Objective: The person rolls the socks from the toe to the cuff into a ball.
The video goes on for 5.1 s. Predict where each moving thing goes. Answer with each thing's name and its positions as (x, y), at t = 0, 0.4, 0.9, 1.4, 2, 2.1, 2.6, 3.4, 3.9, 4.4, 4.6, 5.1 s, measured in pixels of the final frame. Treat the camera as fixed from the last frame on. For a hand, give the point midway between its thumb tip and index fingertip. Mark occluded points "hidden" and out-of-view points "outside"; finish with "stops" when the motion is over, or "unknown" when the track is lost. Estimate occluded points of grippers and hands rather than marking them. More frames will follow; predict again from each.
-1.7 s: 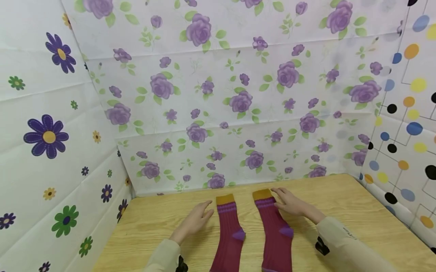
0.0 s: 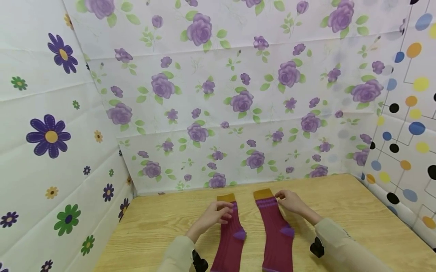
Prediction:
maroon sock with mustard cuff: (276, 230) (276, 230) (276, 230) (276, 230) (276, 230) (276, 230) (276, 228) (275, 228) (272, 226) (270, 225) (269, 224) (267, 221)
left hand: (228, 205) (233, 207) (239, 208) (245, 210) (250, 214) (251, 215) (253, 216) (253, 211) (256, 211) (259, 210) (261, 216) (264, 222)
right hand: (273, 197) (273, 199) (273, 201) (272, 205) (270, 208) (269, 206) (266, 200) (260, 192) (259, 190) (255, 185) (255, 183) (254, 179)

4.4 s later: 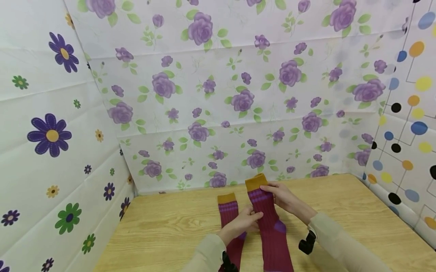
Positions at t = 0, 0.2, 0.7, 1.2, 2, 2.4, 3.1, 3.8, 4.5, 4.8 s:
maroon sock with mustard cuff: (270, 224) (270, 224) (268, 220) (266, 221) (262, 221) (258, 222) (252, 226) (247, 228) (240, 227) (237, 227)
left hand: (259, 210) (261, 215) (265, 222) (266, 231) (260, 232) (253, 241) (244, 245) (238, 247) (229, 250) (226, 251)
right hand: (256, 184) (255, 183) (255, 179) (257, 175) (257, 173) (255, 175) (250, 182) (246, 184) (241, 183) (238, 183)

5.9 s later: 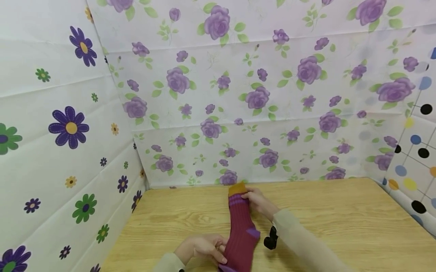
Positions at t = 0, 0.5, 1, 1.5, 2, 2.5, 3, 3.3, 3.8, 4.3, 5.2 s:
left hand: (229, 256) (225, 260) (221, 261) (218, 253) (222, 250) (227, 239) (233, 250) (233, 262) (234, 270) (234, 258) (232, 264)
right hand: (238, 192) (238, 194) (241, 193) (240, 197) (238, 207) (238, 215) (240, 228) (240, 235) (241, 246) (240, 260) (235, 264)

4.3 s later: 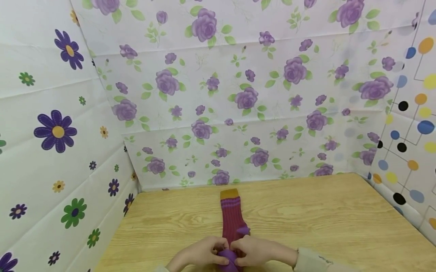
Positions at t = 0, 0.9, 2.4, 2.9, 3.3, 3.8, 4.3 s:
maroon sock with mustard cuff: (233, 230) (232, 228) (233, 227) (232, 224) (233, 223) stops
maroon sock with mustard cuff: (233, 230) (232, 228) (233, 227) (232, 224) (233, 223) stops
left hand: (226, 256) (225, 262) (225, 249) (220, 244) (222, 244) (226, 245) (227, 243)
right hand: (232, 257) (227, 261) (229, 253) (225, 257) (225, 255) (230, 249) (231, 245)

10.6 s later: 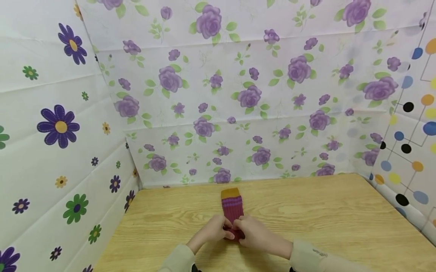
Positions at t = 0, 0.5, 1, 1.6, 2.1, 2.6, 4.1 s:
left hand: (231, 232) (231, 230) (231, 228) (229, 225) (227, 222) (229, 222) (234, 222)
right hand: (235, 233) (234, 234) (234, 232) (235, 230) (238, 228) (237, 228) (239, 225)

